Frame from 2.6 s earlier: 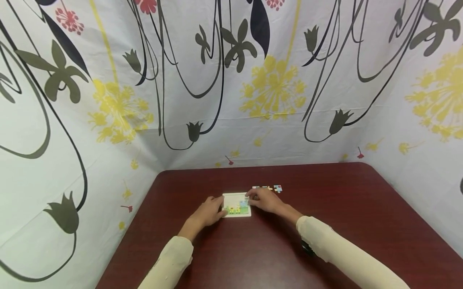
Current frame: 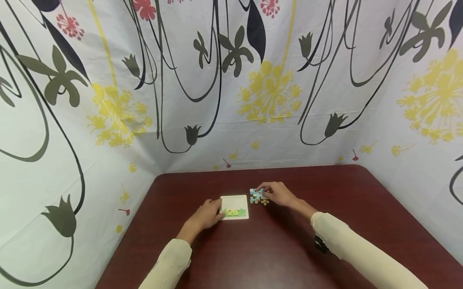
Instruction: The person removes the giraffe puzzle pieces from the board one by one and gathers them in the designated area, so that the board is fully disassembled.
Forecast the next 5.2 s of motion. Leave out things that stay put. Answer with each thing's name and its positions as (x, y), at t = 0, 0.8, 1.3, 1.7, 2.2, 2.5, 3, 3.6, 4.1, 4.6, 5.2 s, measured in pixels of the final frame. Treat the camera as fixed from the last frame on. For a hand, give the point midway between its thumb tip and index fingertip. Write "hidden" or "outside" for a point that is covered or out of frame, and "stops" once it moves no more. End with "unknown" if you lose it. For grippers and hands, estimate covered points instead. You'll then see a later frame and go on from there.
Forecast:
light blue puzzle piece: (258, 194) (274, 197) stops
right hand: (265, 192) (279, 193) (281, 195) (280, 195) (278, 194) (273, 196) (258, 199) (241, 205) (232, 210) stops

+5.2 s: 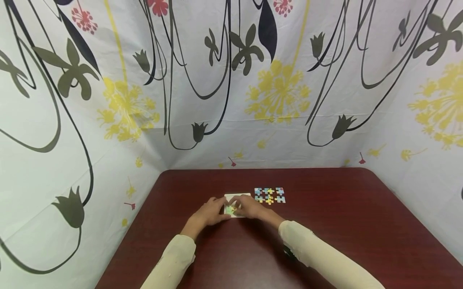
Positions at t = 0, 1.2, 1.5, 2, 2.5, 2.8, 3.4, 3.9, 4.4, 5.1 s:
green corner puzzle piece with yellow patch: (233, 209) (245, 206) (252, 206) (260, 207) stops
right hand: (236, 208) (251, 202) (258, 201) (266, 203) (264, 204) (263, 204) (251, 206) (245, 210) stops

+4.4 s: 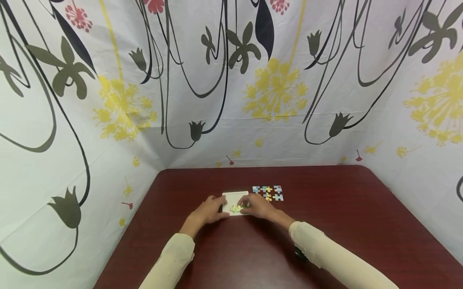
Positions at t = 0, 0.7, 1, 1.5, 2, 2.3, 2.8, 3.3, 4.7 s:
yellow and green giraffe legs puzzle piece: (236, 209) (236, 208) (237, 207) (248, 204) (260, 202) (265, 203) (267, 206) stops
right hand: (243, 209) (244, 207) (245, 205) (257, 201) (268, 200) (273, 201) (275, 203) (272, 203) (248, 207)

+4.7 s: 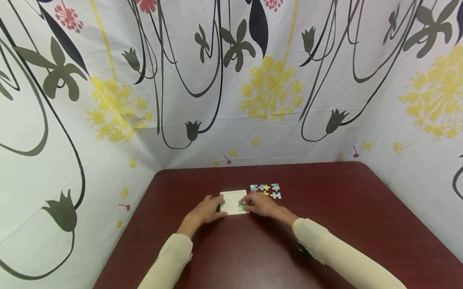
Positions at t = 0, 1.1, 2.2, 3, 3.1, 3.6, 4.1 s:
green corner puzzle piece: (242, 207) (243, 206) (262, 200) (274, 202) (275, 202) stops
right hand: (246, 206) (246, 205) (266, 197) (279, 199) (280, 199) (282, 201) (281, 203)

